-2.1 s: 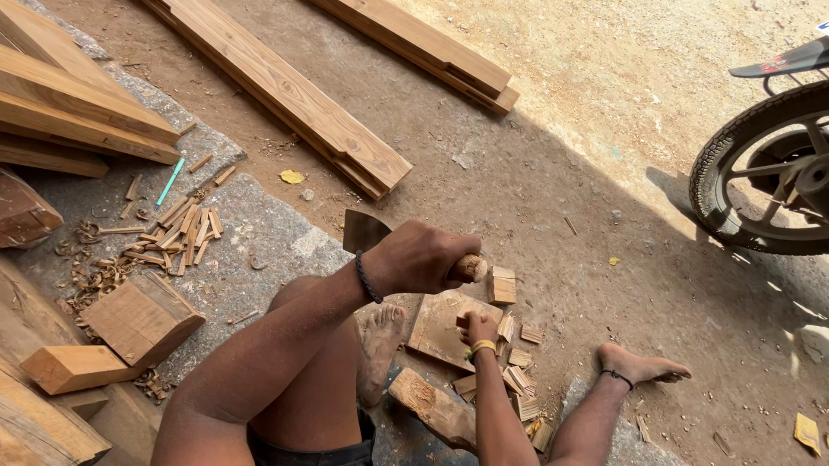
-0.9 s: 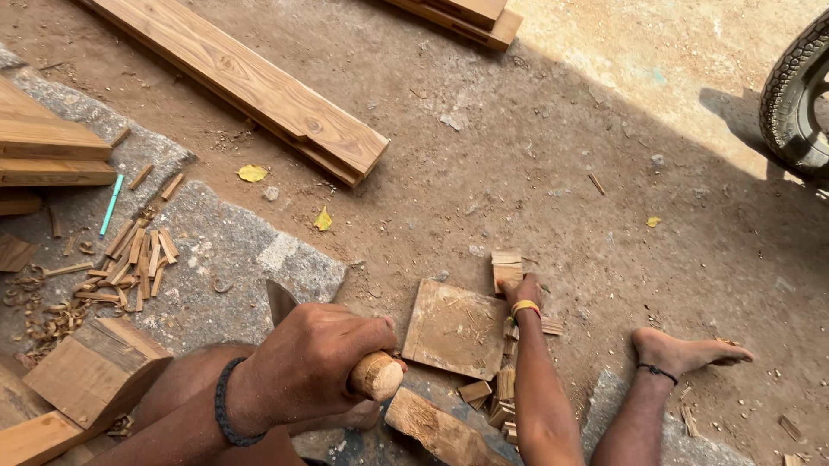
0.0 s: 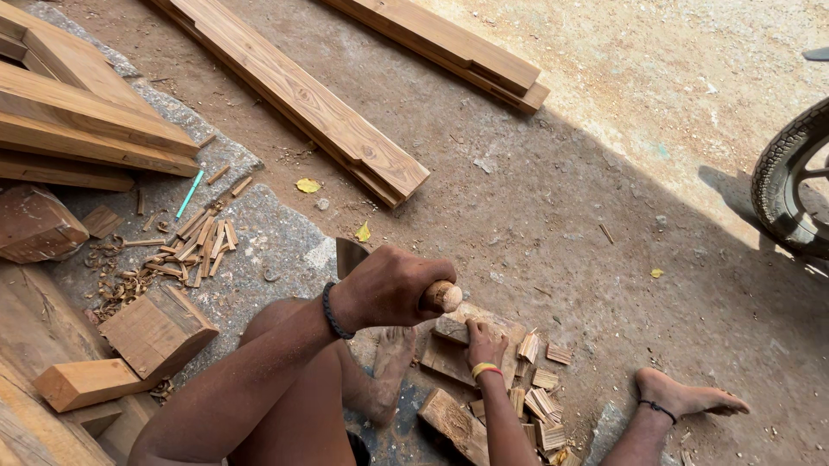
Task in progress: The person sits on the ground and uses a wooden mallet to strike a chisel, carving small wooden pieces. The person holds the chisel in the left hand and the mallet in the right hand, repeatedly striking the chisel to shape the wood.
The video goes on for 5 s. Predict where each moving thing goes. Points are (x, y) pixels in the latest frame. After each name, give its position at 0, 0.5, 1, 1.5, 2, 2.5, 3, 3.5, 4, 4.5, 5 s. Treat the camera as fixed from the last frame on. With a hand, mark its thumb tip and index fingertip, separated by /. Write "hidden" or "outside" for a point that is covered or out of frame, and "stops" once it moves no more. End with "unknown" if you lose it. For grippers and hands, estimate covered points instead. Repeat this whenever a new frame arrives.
wide chisel with wooden handle: (395, 277) (400, 280) (398, 286) (398, 282) (397, 282) (398, 289) (398, 288) (401, 264) (412, 274) (438, 270) (447, 258)
wooden mallet: (459, 428) (459, 428) (459, 428) (459, 428) (459, 428) (459, 428) (459, 428) (459, 428) outside outside outside
small rectangular wooden block: (453, 329) (453, 334) (446, 337) (444, 359) (439, 361) (446, 371) (461, 346) (469, 326) stops
left hand: (454, 309)/(446, 286) (461, 307)/(453, 286) (461, 314)/(450, 291) (456, 309)/(449, 286) (457, 311)/(450, 289) (458, 318)/(450, 294) (459, 319)/(449, 297) (457, 286)/(446, 268) (463, 281)/(446, 266) (493, 291)/(485, 271) (507, 287)/(489, 265)
right hand: (468, 351)/(470, 321) (451, 347)/(471, 327) (453, 331)/(473, 333) (440, 377)/(469, 348) (441, 379)/(454, 344) (452, 387)/(458, 354) (462, 363)/(489, 326) outside/(514, 446) outside (511, 463)/(529, 442) outside

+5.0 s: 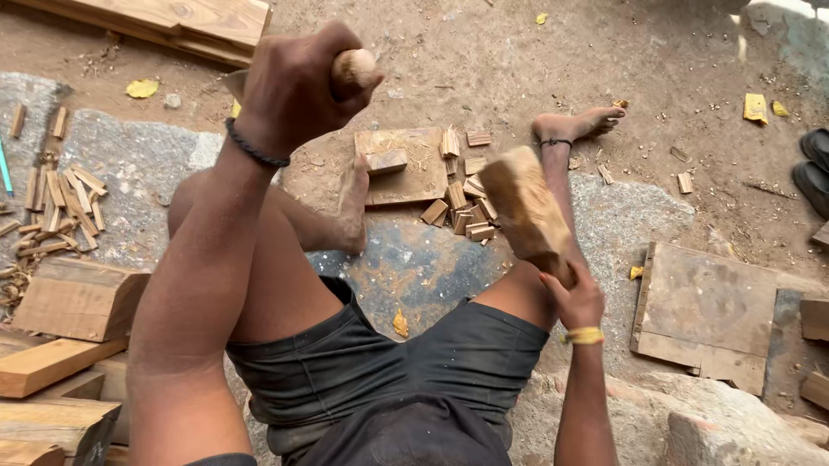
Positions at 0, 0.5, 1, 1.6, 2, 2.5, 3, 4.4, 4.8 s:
wide chisel with wooden handle: (304, 76) (337, 70) (425, 67) (420, 106) (433, 127) (424, 128) (447, 148) (434, 128) (423, 120)
wooden mallet: hidden (562, 169) (554, 116) (518, 103) (496, 103) (471, 103) (474, 100) (507, 109) (529, 118)
left hand: (384, 81)/(352, 63) (426, 82)/(401, 68) (460, 63)/(445, 51) (447, 111)/(435, 104) (451, 138)/(445, 126) (446, 136)/(437, 127) (462, 165)/(457, 154) (452, 137)/(444, 129) (446, 133)/(436, 125)
right hand: (543, 278)/(568, 263) (551, 288)/(559, 297) (558, 290)/(570, 296) (554, 285)/(572, 292) (551, 281)/(572, 286) (548, 277)/(571, 283) (544, 278)/(571, 283) (557, 281)/(581, 284) (553, 289)/(581, 292)

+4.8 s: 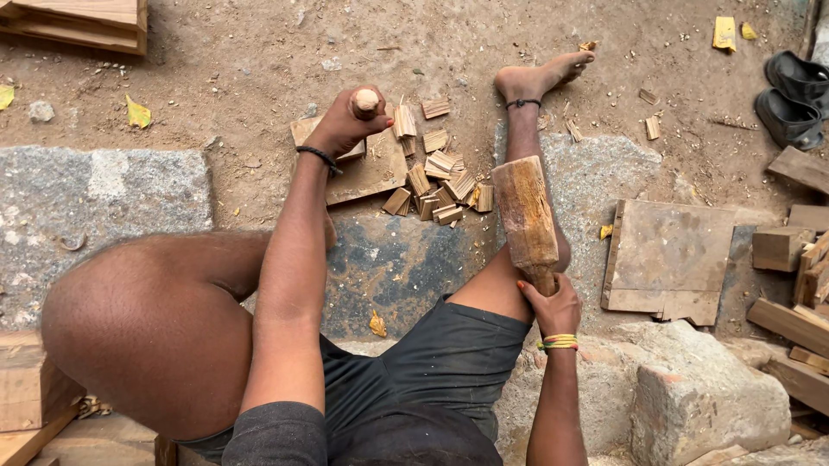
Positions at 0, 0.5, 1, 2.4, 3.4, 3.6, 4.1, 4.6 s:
wide chisel with wooden handle: (363, 109) (367, 114) (382, 114) (377, 118) (377, 119) (344, 133) (376, 123) (383, 120)
wooden mallet: (531, 230) (621, 202) (728, 189) (494, 79) (753, 171) (397, 125) (713, 222) (482, 105)
left hand: (392, 123)/(379, 114) (396, 127)/(385, 117) (406, 131)/(396, 120) (400, 137)/(390, 124) (399, 141)/(393, 126) (401, 143)/(399, 127) (398, 144)/(390, 130) (400, 144)/(390, 131)
right hand: (521, 284)/(547, 281) (551, 259)/(566, 254) (767, 204)/(770, 180) (478, 168)/(491, 166) (547, 152)/(570, 144) (445, 184)/(464, 172) (598, 189)/(626, 175) (461, 171)/(479, 140)

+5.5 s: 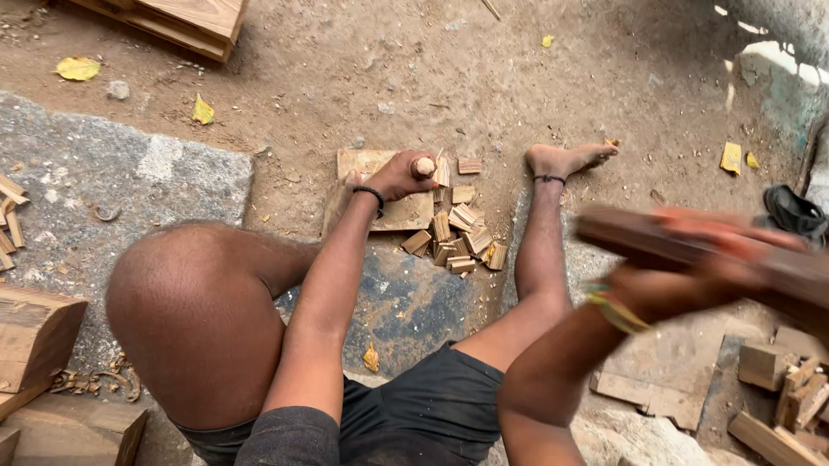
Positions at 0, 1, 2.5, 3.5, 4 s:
wide chisel with wooden handle: (420, 170) (431, 161) (399, 144) (415, 153) (422, 156)
wooden mallet: (784, 278) (596, 306) (589, 304) (597, 254) (710, 253)
left hand: (436, 188)/(430, 175) (451, 177)/(437, 167) (430, 157)/(417, 150) (441, 169)/(429, 157) (445, 171)/(436, 158)
right hand: (707, 253)/(701, 239) (544, 342)/(543, 343) (553, 329)/(547, 332) (534, 304)/(540, 305) (581, 255)/(603, 248)

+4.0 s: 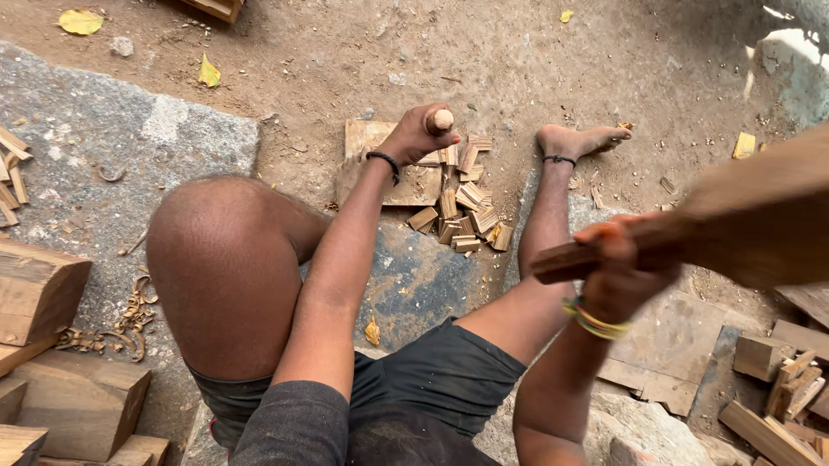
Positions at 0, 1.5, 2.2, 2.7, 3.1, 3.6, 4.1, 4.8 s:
wide chisel with wooden handle: (435, 124) (438, 135) (433, 145) (421, 138) (431, 144) (428, 154) (420, 104) (413, 78)
wooden mallet: (738, 223) (496, 144) (580, 154) (533, 152) (672, 182) (493, 208) (617, 317) (599, 300)
left hand: (459, 140)/(450, 126) (451, 148)/(449, 131) (446, 160)/(441, 148) (440, 154)/(431, 146) (445, 165)/(437, 156) (444, 161)/(440, 155) (445, 96)/(433, 94) (445, 75)/(432, 78)
right hand: (601, 224)/(624, 217) (489, 223)/(521, 199) (504, 226)/(519, 228) (499, 242)/(533, 221) (526, 229)/(545, 223) (481, 271)/(495, 263) (559, 352)/(558, 353) (552, 342)/(577, 349)

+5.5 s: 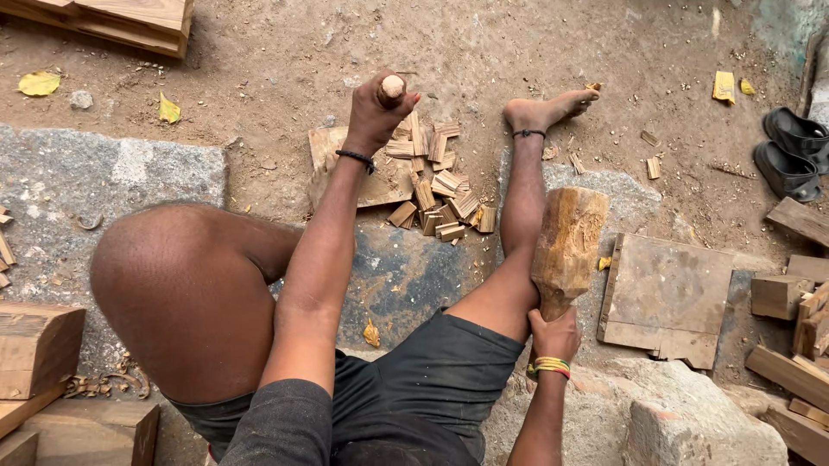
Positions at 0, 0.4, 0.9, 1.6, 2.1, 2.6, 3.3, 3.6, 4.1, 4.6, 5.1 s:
wide chisel with wooden handle: (389, 95) (378, 104) (385, 116) (366, 125) (357, 121) (372, 125) (380, 126) (387, 124) (375, 126) (369, 135) (364, 144)
wooden mallet: (565, 256) (568, 257) (569, 255) (565, 248) (569, 255) (570, 262) (706, 237) (628, 148) (541, 132) (420, 152) (478, 206)
left hand: (417, 97)/(401, 97) (407, 107)/(392, 104) (414, 125)/(399, 119) (395, 139)/(382, 132) (390, 132)/(380, 126) (400, 137)/(386, 130) (406, 137)/(393, 129) (408, 136)/(396, 126) (402, 138)/(388, 130) (397, 146)/(389, 137) (387, 152)/(379, 148)
right hand: (535, 314)/(564, 313) (535, 314)/(573, 309) (535, 312)/(566, 309) (532, 308)/(558, 309) (535, 312)/(565, 310) (532, 312)/(554, 308) (601, 240)/(624, 229) (500, 203)/(518, 196) (474, 220)/(503, 200) (452, 216)/(467, 203) (462, 275)/(473, 266)

